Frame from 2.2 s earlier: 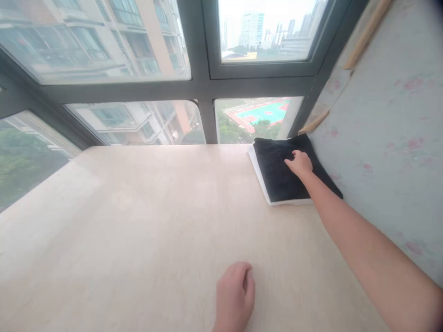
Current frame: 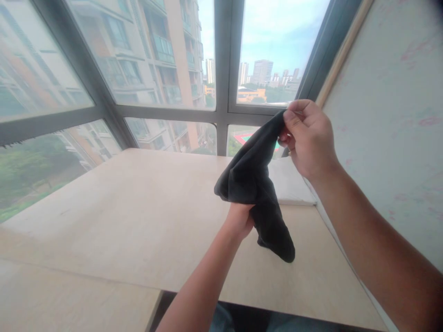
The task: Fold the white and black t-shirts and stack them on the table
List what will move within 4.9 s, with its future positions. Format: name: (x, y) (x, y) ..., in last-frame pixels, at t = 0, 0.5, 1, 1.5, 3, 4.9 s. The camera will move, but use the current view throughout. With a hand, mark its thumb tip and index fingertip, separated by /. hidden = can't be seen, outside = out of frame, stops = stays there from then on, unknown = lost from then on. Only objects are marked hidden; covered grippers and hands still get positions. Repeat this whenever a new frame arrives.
black t-shirt: (256, 180) (184, 168) (178, 187) (175, 198) (144, 216) (144, 216)
cream white t-shirt: (291, 183) (291, 183) (291, 183) (291, 183) (275, 176) (225, 172)
left hand: (263, 195)/(261, 180) (149, 153)/(140, 143) unknown
right hand: (284, 112)/(287, 113) (267, 113)/(265, 115) (243, 191)/(239, 187) (272, 226)/(268, 226) (286, 174)/(285, 176) (276, 71)/(259, 84)

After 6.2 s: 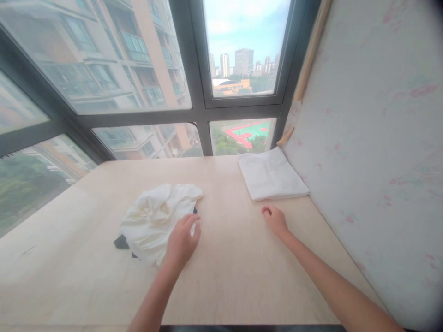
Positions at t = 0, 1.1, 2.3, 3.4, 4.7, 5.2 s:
white t-shirt with dark logo: (271, 175) (265, 171) (264, 172) (261, 171) (204, 194) (136, 159)
left hand: (197, 225)/(199, 222) (241, 215)/(238, 221) (242, 215)/(239, 220) (242, 215)/(240, 220) (132, 206)/(165, 186) unknown
right hand: (264, 211)/(262, 214) (273, 171)/(273, 172) (276, 167)/(276, 168) (275, 156)/(275, 156) (254, 97)/(252, 100) (217, 57)/(216, 64)

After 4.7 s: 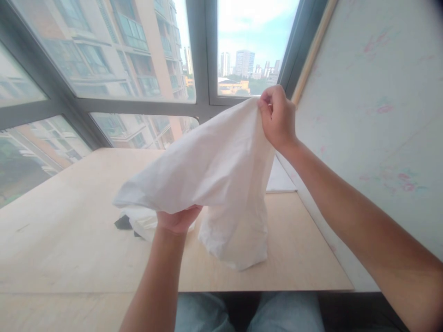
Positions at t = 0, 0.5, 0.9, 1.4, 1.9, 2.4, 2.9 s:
white t-shirt with dark logo: (215, 175) (160, 140) (148, 191) (154, 211) stops
white t-shirt with green tag: (280, 178) (280, 178) (280, 178) (280, 178) (280, 178) (254, 154) (247, 151)
right hand: (262, 99)/(260, 102) (235, 65)/(234, 70) (183, 116)/(182, 118) (269, 186)/(265, 184) (266, 175)/(268, 171) (267, 168)/(268, 169) (275, 178)/(275, 176)

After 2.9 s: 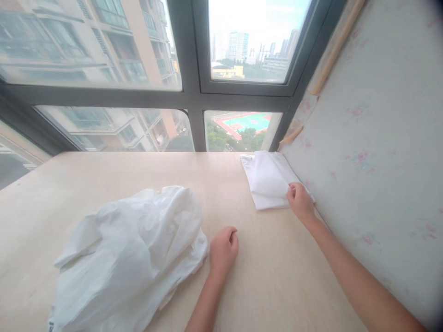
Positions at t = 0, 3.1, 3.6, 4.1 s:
white t-shirt with green tag: (271, 177) (169, 242) (113, 286) (134, 260)
left hand: (233, 236)/(237, 234) outside unknown
right hand: (290, 190)/(289, 187) (327, 107)/(300, 129) (163, 244)/(150, 242) (279, 204)/(274, 200)

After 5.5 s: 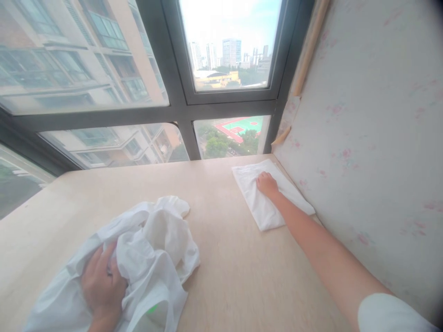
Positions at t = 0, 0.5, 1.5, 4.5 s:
plain white t-shirt: (269, 196) (268, 198) (269, 199) (81, 258)
left hand: (117, 257)/(118, 239) (122, 252)/(122, 236) (114, 259)/(110, 245) (10, 265)/(13, 257)
right hand: (259, 178)/(260, 178) (253, 167)/(254, 166) (259, 173)/(258, 168) (177, 230)/(170, 232)

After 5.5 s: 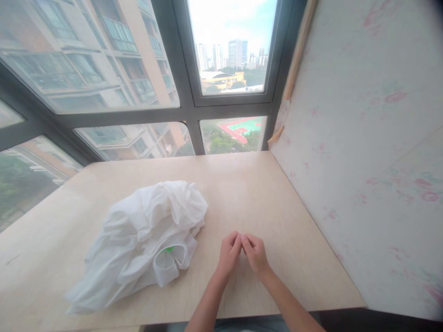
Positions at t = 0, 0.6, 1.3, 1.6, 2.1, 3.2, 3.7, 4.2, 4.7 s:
left hand: (241, 236)/(238, 249) (238, 240)/(235, 252) (239, 240)/(235, 252) (239, 240)/(235, 252) (239, 240)/(235, 252) (238, 240)/(236, 253) (238, 240)/(237, 252) (200, 220)/(196, 214) (195, 217)/(195, 213)

